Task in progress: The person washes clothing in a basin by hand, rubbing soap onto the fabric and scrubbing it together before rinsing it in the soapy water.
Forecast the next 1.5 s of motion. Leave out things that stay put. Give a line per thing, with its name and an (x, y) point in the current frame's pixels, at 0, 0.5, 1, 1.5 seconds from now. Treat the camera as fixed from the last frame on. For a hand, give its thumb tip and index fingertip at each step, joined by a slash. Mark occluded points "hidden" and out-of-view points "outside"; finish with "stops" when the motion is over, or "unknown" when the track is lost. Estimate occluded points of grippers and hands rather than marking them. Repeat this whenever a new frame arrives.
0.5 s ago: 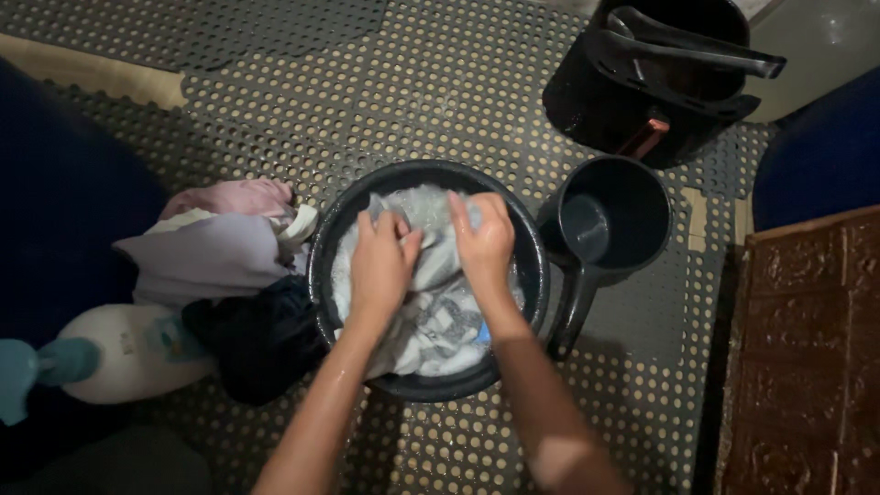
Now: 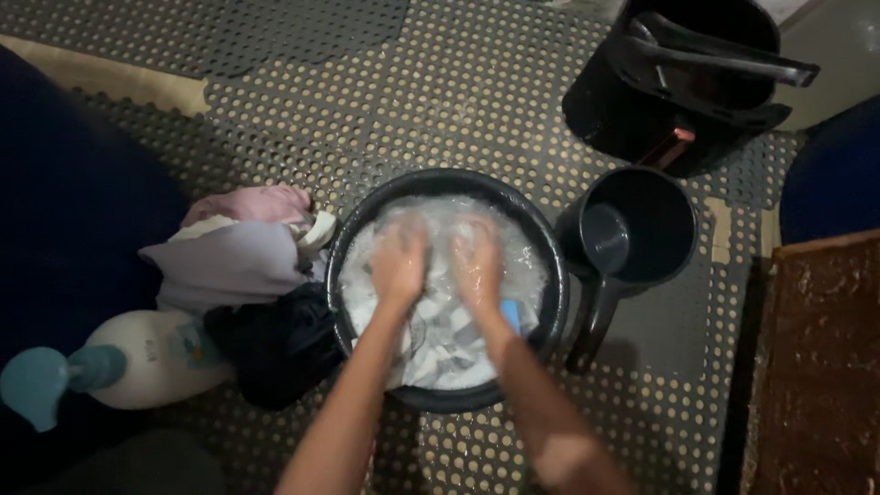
grey and white checked garment: (437, 305) (431, 294) (442, 303) (437, 227)
left hand: (413, 231)/(405, 228) (405, 256)/(380, 272) (441, 242)/(419, 250) (238, 191)/(257, 183)
right hand: (445, 236)/(448, 220) (435, 209)/(439, 207) (478, 249)/(475, 262) (549, 52)/(554, 40)

